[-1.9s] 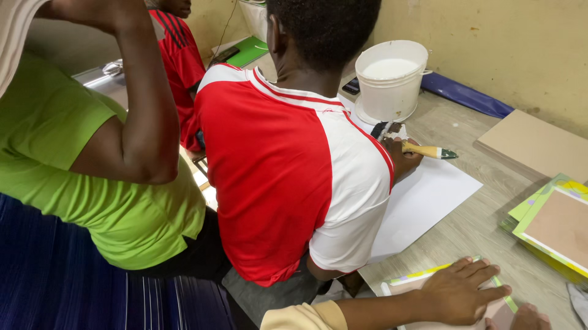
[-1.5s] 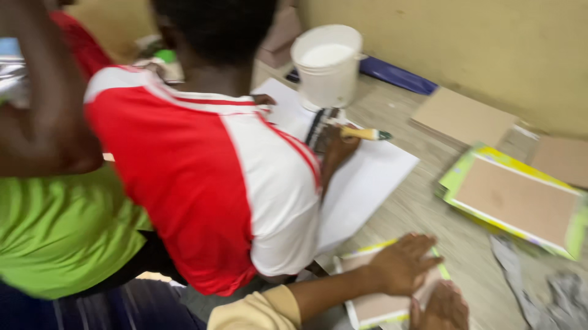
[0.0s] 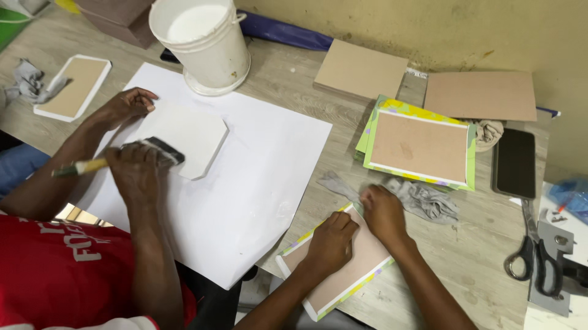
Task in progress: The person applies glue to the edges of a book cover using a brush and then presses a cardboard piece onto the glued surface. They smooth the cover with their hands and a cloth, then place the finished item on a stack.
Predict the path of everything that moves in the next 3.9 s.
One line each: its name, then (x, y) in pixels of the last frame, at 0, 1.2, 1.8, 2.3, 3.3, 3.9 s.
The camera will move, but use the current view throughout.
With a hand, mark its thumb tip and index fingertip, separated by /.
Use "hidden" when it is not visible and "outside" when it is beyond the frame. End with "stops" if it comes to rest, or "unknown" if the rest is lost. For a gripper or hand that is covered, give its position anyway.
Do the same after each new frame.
cardboard book cover with folded green and yellow edges: (338, 262) (388, 287) (355, 240) (358, 311) outside (359, 286)
grey cloth rag: (409, 196) (496, 244) stops
left hand: (344, 239)/(353, 234) (353, 221)/(336, 253) (281, 211)/(268, 180) (380, 291)/(362, 290) (372, 268)/(364, 286) (327, 219)/(311, 246)
right hand: (367, 201)/(366, 203) (472, 237)/(465, 288) (410, 271)/(409, 287) (396, 285)/(391, 288) (384, 297)/(371, 278) (398, 289)/(385, 287)

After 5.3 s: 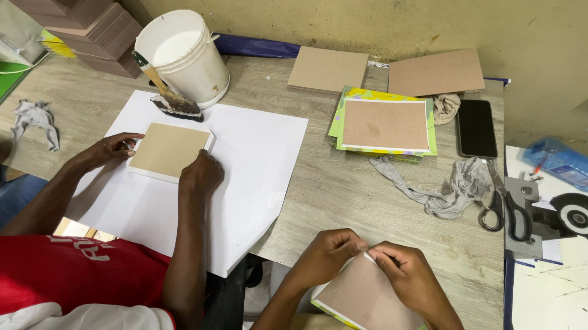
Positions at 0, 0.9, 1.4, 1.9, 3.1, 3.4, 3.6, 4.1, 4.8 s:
cardboard book cover with folded green and yellow edges: (366, 295) (388, 294) (398, 289) (384, 293) (355, 231) (346, 233) (340, 229) (342, 244) (336, 247)
grey cloth rag: (452, 191) (452, 191) (452, 191) (452, 191) (452, 191) (452, 191) (452, 191) (452, 191) (415, 205)
left hand: (366, 241)/(353, 258) (370, 249)/(380, 244) (377, 242)/(365, 256) (374, 234)/(378, 254) (341, 192)/(342, 182) (363, 208)/(362, 183) (361, 206)/(363, 183) (356, 228)/(362, 207) (343, 220)/(354, 216)
right hand: (370, 253)/(366, 264) (380, 252)/(371, 253) (376, 257)/(374, 262) (379, 253)/(385, 265) (390, 193)/(390, 190) (366, 221)/(386, 197) (364, 212)/(372, 190) (426, 225)/(428, 212) (378, 219)/(374, 221)

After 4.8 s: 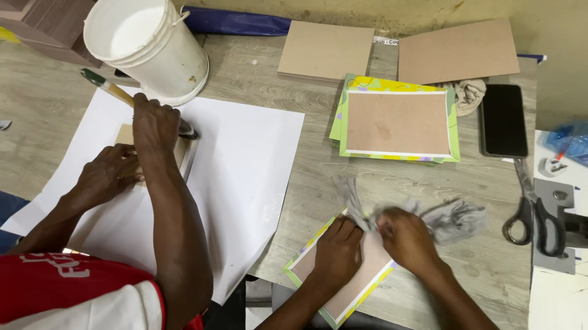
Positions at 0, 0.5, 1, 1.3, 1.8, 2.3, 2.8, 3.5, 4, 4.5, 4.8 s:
cardboard book cover with folded green and yellow edges: (342, 269) (341, 271) (344, 270) (345, 268) (342, 255) (355, 278) (376, 257) (390, 282) (389, 264) (398, 126) (399, 128)
grey cloth rag: (432, 218) (458, 256) (395, 215) (464, 202) (487, 224) stops
left hand: (350, 236)/(362, 232) (351, 241)/(362, 238) (345, 242)/(359, 238) (275, 259)/(286, 256) (315, 298)/(316, 284) (286, 258)/(302, 268) (303, 263)/(317, 277) (349, 292)/(335, 301) (347, 275)/(346, 279) (338, 180)/(342, 172) (349, 152)/(352, 150)
right hand: (388, 230)/(384, 233) (408, 264)/(409, 270) (353, 193)/(352, 198) (462, 228)/(472, 208) (393, 255)/(386, 267) (410, 281)/(396, 287) (419, 266)/(406, 254) (431, 268)/(420, 263) (423, 276)/(421, 253) (380, 171)/(389, 136) (453, 154)/(459, 147)

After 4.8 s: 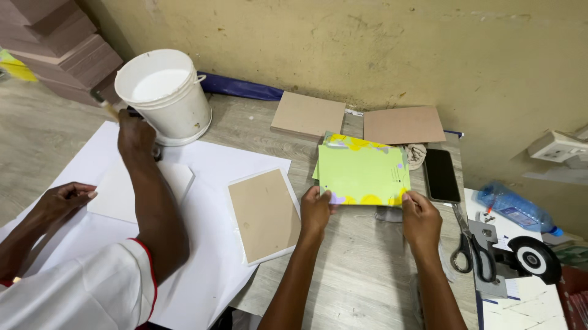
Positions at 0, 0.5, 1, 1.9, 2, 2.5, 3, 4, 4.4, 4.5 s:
bunch of green patterned book covers: (364, 176) (362, 238) (364, 238) (365, 164) stops
tan cardboard book cover with white flaps: (266, 215) (266, 215) (266, 215) (266, 215) (266, 215) (266, 215) (266, 215) (266, 215) (298, 225) (313, 241)
left hand: (326, 193)/(328, 192) (320, 232)/(321, 216) (331, 231)/(324, 228) (335, 156)/(320, 146) (332, 159)/(317, 148) (333, 182)/(315, 163) (337, 184)/(317, 167) (232, 242)/(232, 238) (285, 254)/(278, 236) (301, 275)/(290, 247)
right hand: (403, 195)/(407, 191) (391, 239)/(395, 226) (392, 245)/(397, 241) (375, 176)/(401, 166) (374, 177)/(399, 168) (373, 200)/(409, 185) (376, 200)/(407, 189) (406, 235)/(410, 228) (371, 253)/(365, 236) (357, 265)/(352, 250)

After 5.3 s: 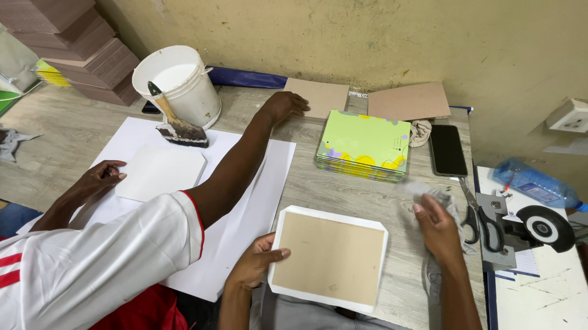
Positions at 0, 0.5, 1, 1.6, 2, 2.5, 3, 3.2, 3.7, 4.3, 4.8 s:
grey cloth rag: (439, 215) (443, 210) (443, 210) (443, 210) (443, 210) (374, 181) (380, 184) (381, 189) (379, 192) (374, 190) (362, 185)
tan cardboard book cover with white flaps: (329, 258) (352, 279) (349, 244) (351, 234) (339, 249) stops
left hand: (289, 252)/(296, 239) (314, 251)/(316, 233) (325, 214)/(327, 202) (329, 212)/(330, 192) (355, 242)/(370, 223) (354, 240)/(362, 231) (356, 245)/(357, 221) (356, 246)/(356, 221) (352, 243)/(349, 219) (355, 238)/(336, 211) (344, 231)/(333, 210)
right hand: (418, 207)/(424, 193) (380, 259)/(377, 244) (378, 242)/(381, 213) (368, 230)/(378, 211) (406, 292)/(423, 264) (352, 218)/(347, 209) (370, 230)/(361, 230) (376, 248)/(369, 233) (384, 237)/(375, 238) (387, 236)/(363, 234) (374, 225)/(355, 232)

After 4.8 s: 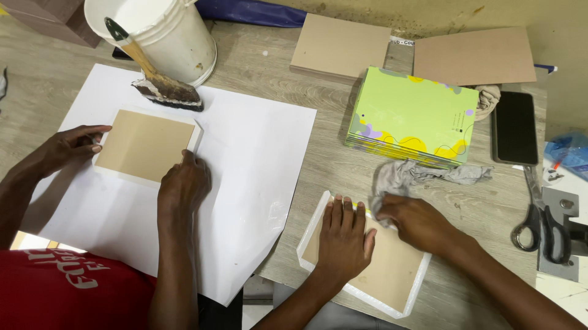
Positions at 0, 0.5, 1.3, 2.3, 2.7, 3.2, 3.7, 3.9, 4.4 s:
grey cloth rag: (404, 178) (394, 180) (481, 197) stops
tan cardboard book cover with white flaps: (365, 253) (362, 254) (365, 252) (404, 249) (417, 266) (401, 280) (392, 287) (393, 280) (386, 243)
left hand: (374, 231)/(361, 204) (356, 226)/(348, 219) (350, 227)/(348, 224) (346, 245)/(305, 214) (367, 272)/(369, 255) (347, 279)/(357, 275) (355, 243)/(359, 229) (345, 240)/(348, 225) (346, 214)/(352, 185)
right hand: (409, 222)/(385, 228) (393, 222)/(379, 225) (440, 241)/(432, 240) (433, 218)/(435, 225) (460, 231)/(456, 244) (465, 263)/(500, 242) (409, 267)/(414, 243) (410, 262)/(424, 242) (407, 232)/(423, 211)

